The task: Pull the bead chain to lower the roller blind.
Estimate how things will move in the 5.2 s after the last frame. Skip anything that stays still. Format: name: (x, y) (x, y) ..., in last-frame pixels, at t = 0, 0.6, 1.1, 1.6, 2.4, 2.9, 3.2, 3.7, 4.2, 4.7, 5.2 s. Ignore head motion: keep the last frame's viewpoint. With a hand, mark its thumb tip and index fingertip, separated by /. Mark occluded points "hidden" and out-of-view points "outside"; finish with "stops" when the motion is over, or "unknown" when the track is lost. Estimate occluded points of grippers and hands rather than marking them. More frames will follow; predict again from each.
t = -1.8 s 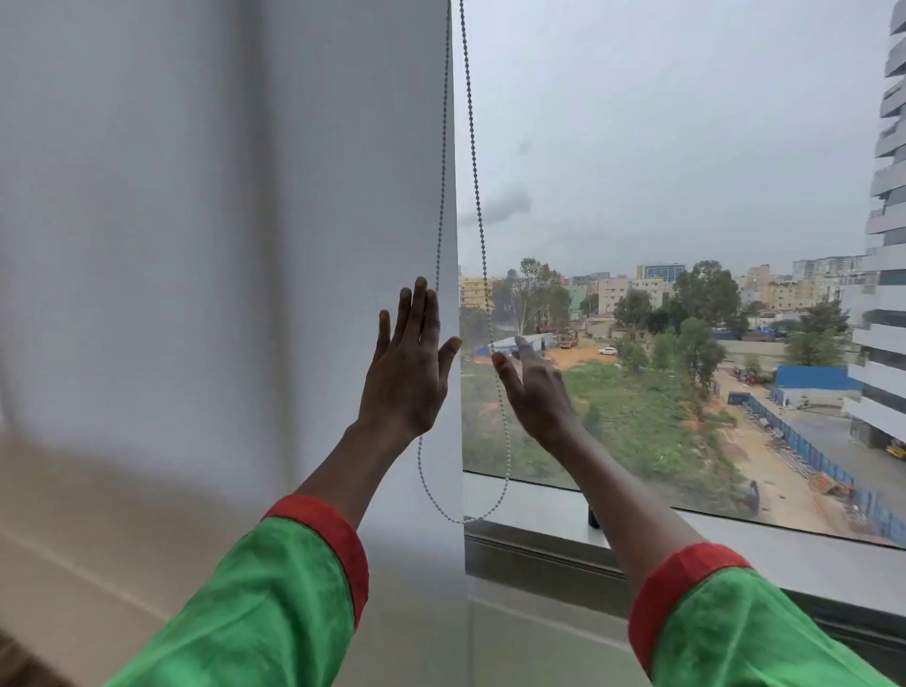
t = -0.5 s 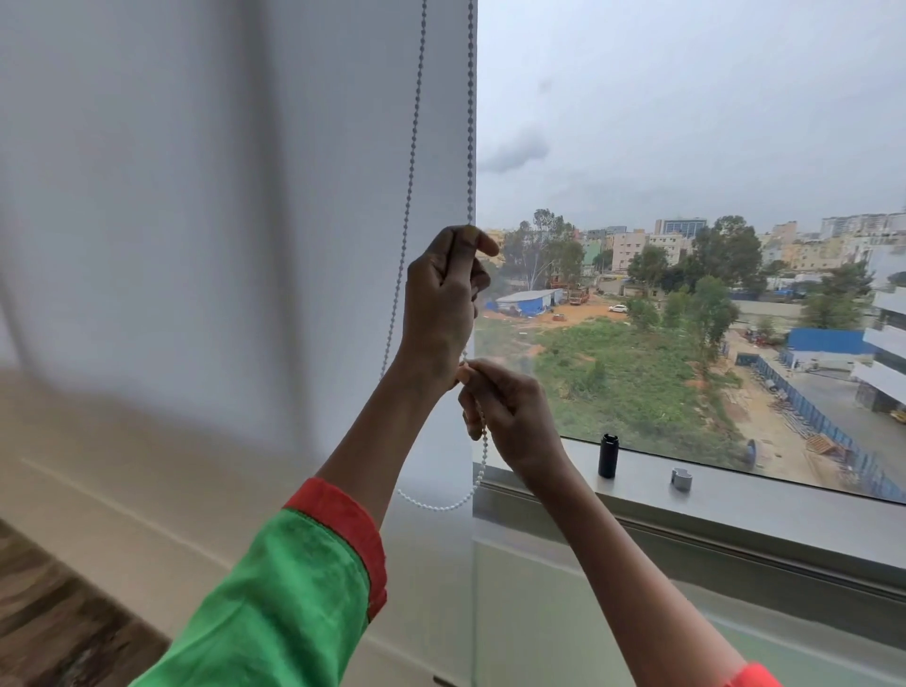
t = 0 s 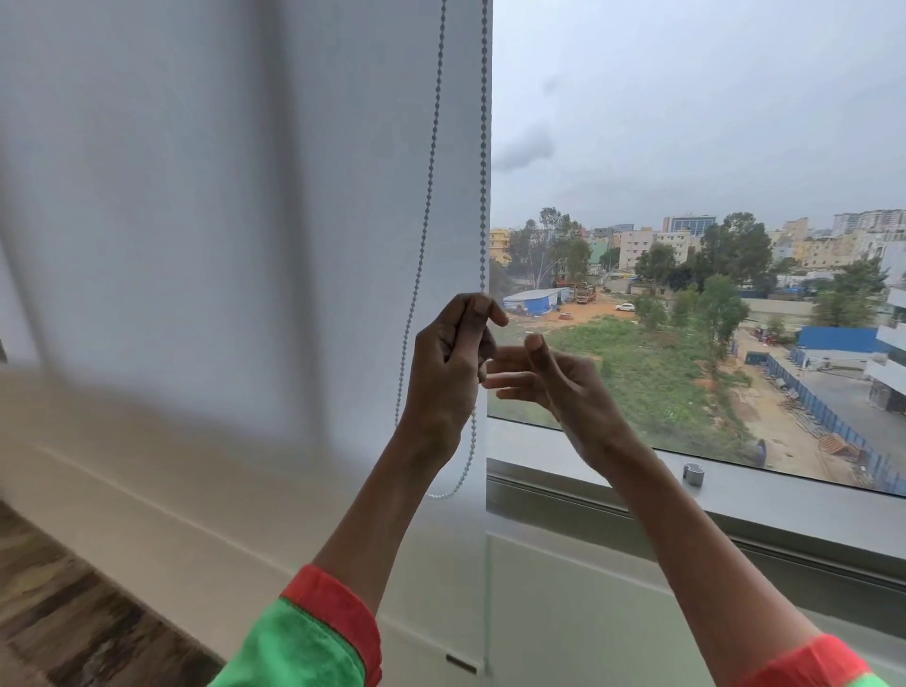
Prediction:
white bead chain: (483, 262) (495, 253) (496, 253) (480, 230) (500, 239) (505, 222) (507, 216) (493, 213) (503, 230) (512, 219) (514, 208)
white roller blind: (246, 297) (244, 295) (258, 284) (266, 265) (255, 244) (262, 231) (269, 224) (254, 196) (242, 204) (259, 190) (248, 172)
left hand: (484, 306)/(509, 325) (492, 372)/(513, 398) (457, 283)/(497, 281) (482, 202)/(509, 239) (494, 370)/(507, 417) (453, 198)/(504, 206) (504, 132)/(549, 152) (498, 260)/(525, 296) (495, 352)/(521, 389) (492, 127)/(538, 135) (512, 231)/(544, 249)
right hand: (528, 343)/(491, 354) (487, 232)/(466, 232) (489, 313)/(464, 309) (477, 369)/(459, 376) (498, 214)/(468, 220) (496, 300)/(471, 313) (505, 320)/(487, 334) (512, 311)/(476, 318) (501, 223)/(474, 231) (510, 326)/(487, 341) (524, 349)/(499, 321)

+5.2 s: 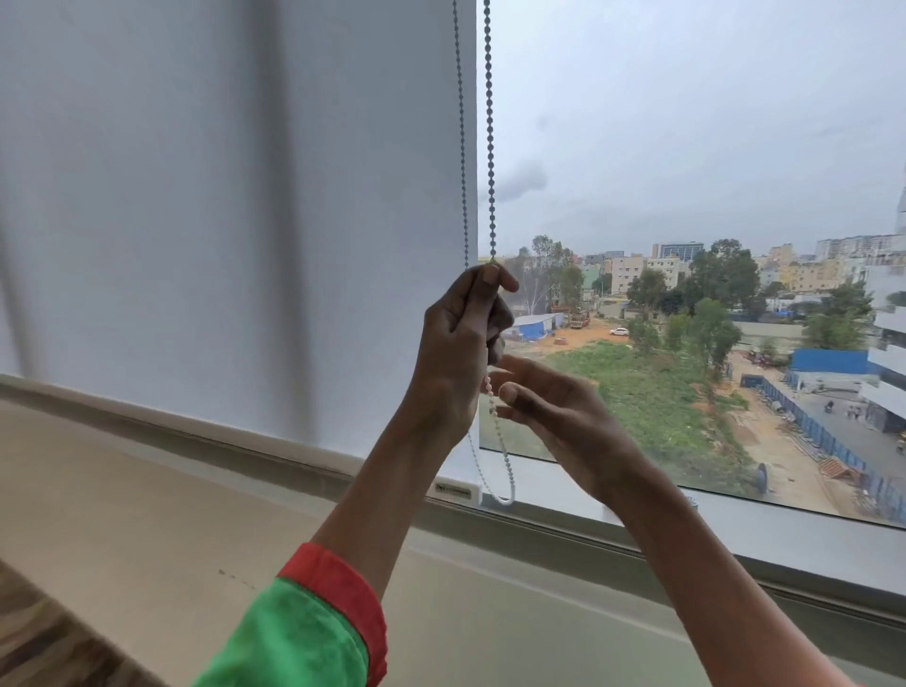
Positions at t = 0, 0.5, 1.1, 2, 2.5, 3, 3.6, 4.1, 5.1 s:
white bead chain: (493, 255) (495, 269) (483, 267) (480, 265) (507, 252) (489, 250) (474, 254) (504, 246) (488, 266)
white roller blind: (238, 221) (226, 219) (236, 199) (228, 174) (234, 157) (231, 146) (232, 112) (255, 110) (212, 77)
left hand: (492, 275)/(523, 292) (489, 364)/(517, 386) (481, 193)/(511, 193) (488, 360)/(510, 355) (472, 248)/(506, 240) (495, 238)/(527, 238) (481, 351)/(510, 363) (467, 308)/(508, 314) (494, 237)/(524, 253)
right hand: (507, 388)/(483, 359) (490, 234)/(464, 228) (482, 383)/(461, 384) (481, 239)/(453, 233) (502, 345)/(484, 338) (503, 397)/(479, 393) (486, 240)/(456, 239) (502, 331)/(484, 331) (515, 301)/(478, 321)

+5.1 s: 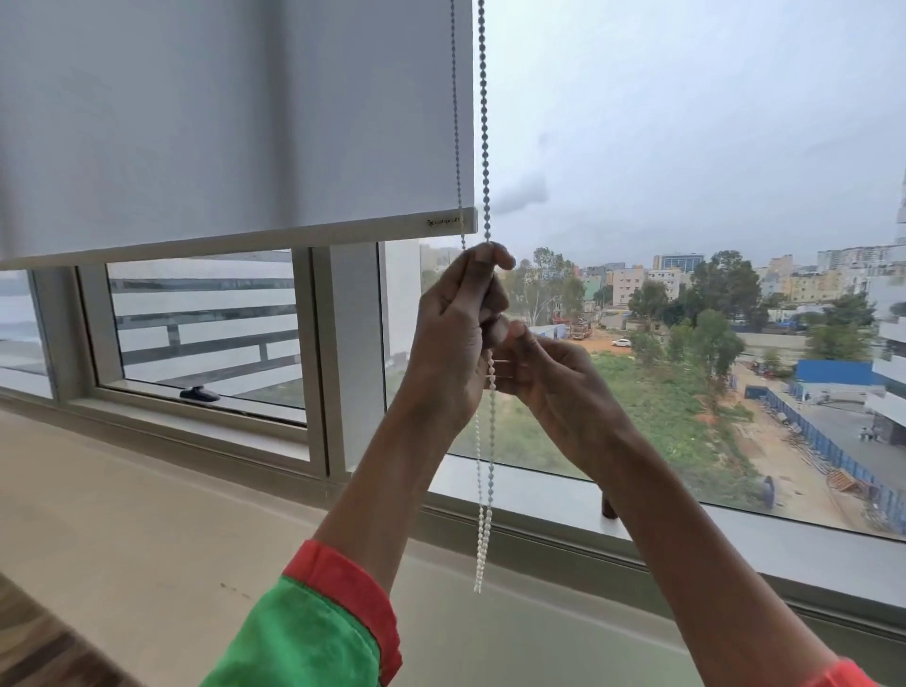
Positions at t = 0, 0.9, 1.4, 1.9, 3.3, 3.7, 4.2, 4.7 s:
white bead chain: (487, 290) (490, 265) (487, 280) (491, 286) (494, 282) (493, 266) (476, 279) (473, 278)
white roller blind: (236, 125) (251, 112) (240, 109) (196, 75) (99, 60) (86, 61) (55, 64) (57, 65)
left hand: (492, 263)/(520, 279) (466, 288)/(507, 287) (490, 225)/(517, 243) (497, 375)/(519, 397) (501, 304)/(525, 312) (497, 368)/(512, 384) (437, 271)/(484, 295) (473, 262)/(500, 276)
right hand: (513, 321)/(478, 340) (486, 359)/(464, 357) (496, 407)/(467, 413) (500, 261)/(465, 268) (535, 352)/(483, 364) (492, 275)/(466, 286) (472, 369)/(453, 381) (503, 416)/(475, 424)

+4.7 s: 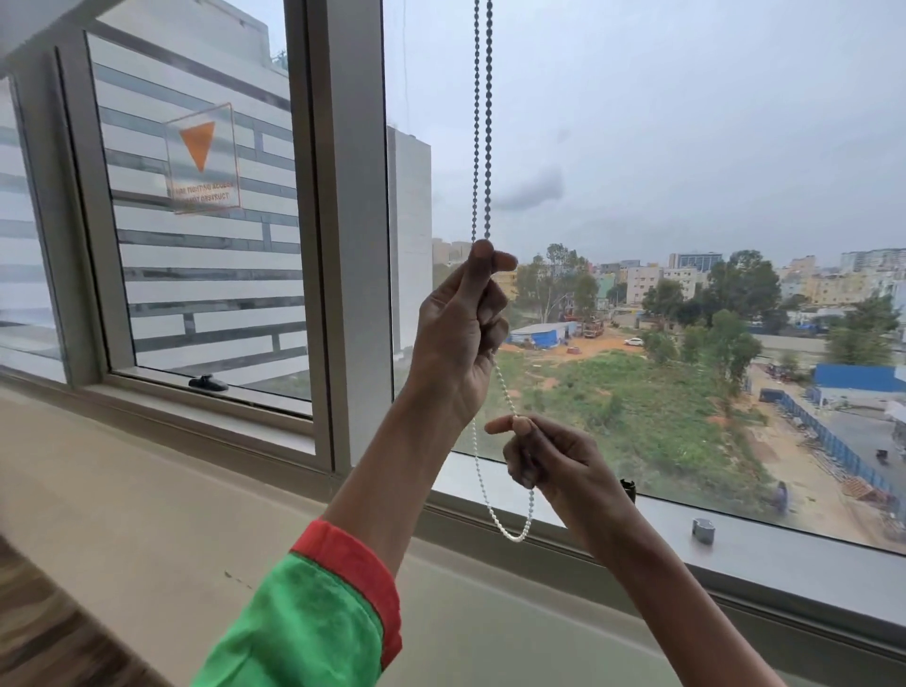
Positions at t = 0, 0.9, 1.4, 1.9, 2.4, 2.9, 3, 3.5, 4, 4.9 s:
white bead chain: (487, 269) (507, 263) (506, 269) (497, 265) (510, 270) (518, 250) (524, 249) (505, 260) (489, 251) (509, 271)
white roller blind: (35, 23) outside hidden hidden hidden hidden hidden hidden hidden hidden
left hand: (488, 252)/(517, 267) (483, 345)/(527, 393) (501, 191)/(544, 214) (498, 296)/(518, 329) (514, 366)/(527, 400) (495, 347)/(530, 373) (485, 325)/(526, 339) (500, 145)/(534, 152) (494, 245)/(518, 261) (512, 368)/(534, 393)
right hand: (515, 418)/(484, 425) (500, 301)/(482, 299) (502, 412)/(485, 415) (537, 388)/(498, 398) (522, 215)/(479, 226) (518, 252)/(492, 258) (522, 272)/(497, 278) (501, 370)/(483, 382) (544, 381)/(500, 393) (508, 233)/(485, 230)

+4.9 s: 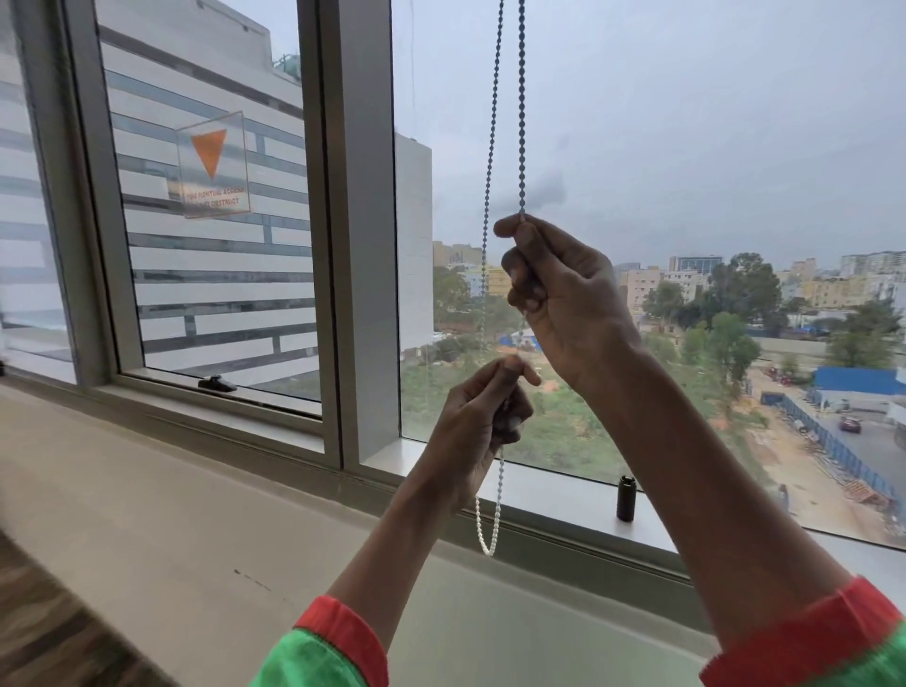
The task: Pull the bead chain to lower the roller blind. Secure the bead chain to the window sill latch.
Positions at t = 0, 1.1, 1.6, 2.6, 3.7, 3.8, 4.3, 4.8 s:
white bead chain: (520, 276) (502, 268) (496, 269) (493, 301) (467, 353) (472, 354) (468, 350) (444, 340)
black cylindrical chain weight: (626, 499) (626, 499) (626, 499) (626, 499) (503, 522) (500, 520) (489, 518) (485, 499)
left hand: (522, 366)/(543, 390) (510, 210)/(534, 221) (507, 239)/(531, 245) (510, 476)/(510, 468) (484, 493)/(479, 487) (481, 496)/(477, 489) (503, 520)/(499, 505) (499, 502)/(496, 488)
right hand: (518, 241)/(497, 239) (514, 407)/(496, 413) (518, 418)/(504, 411) (625, 500)/(635, 463) (488, 533)/(494, 523) (484, 529)/(491, 518) (493, 534)/(480, 510) (633, 496)/(630, 481)

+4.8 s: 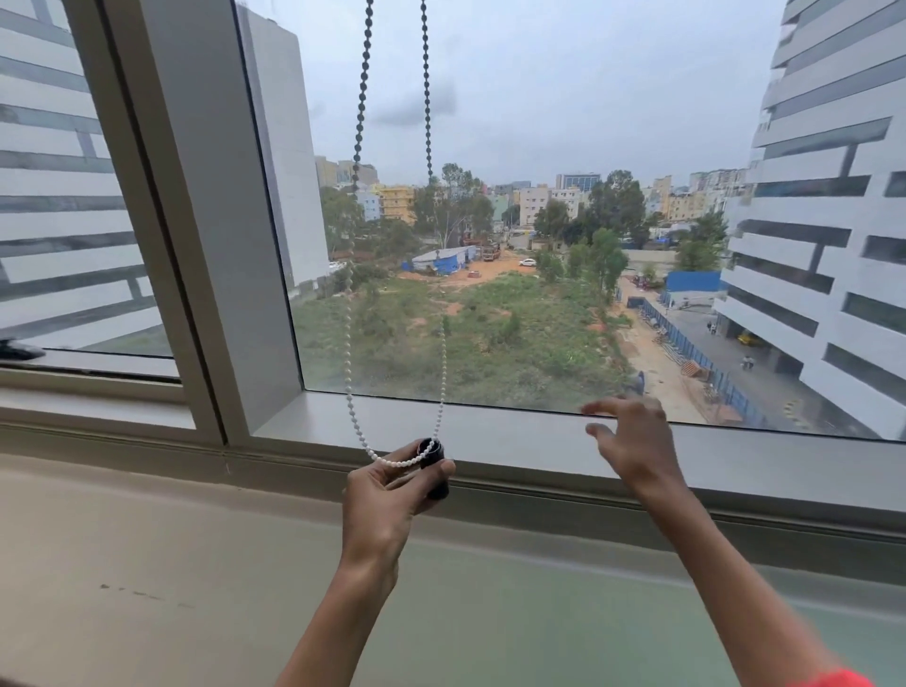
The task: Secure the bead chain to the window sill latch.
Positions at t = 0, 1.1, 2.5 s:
white bead chain: (350, 255) (381, 277) (374, 308)
black cylindrical chain weight: (433, 469) (434, 464) (450, 481)
small silver cap: hidden (446, 425) (451, 450)
left hand: (451, 468)/(445, 451) (457, 461)/(445, 440) (475, 475)/(473, 457)
right hand: (596, 427)/(590, 410) (456, 432)/(433, 406) (460, 449)/(429, 440)

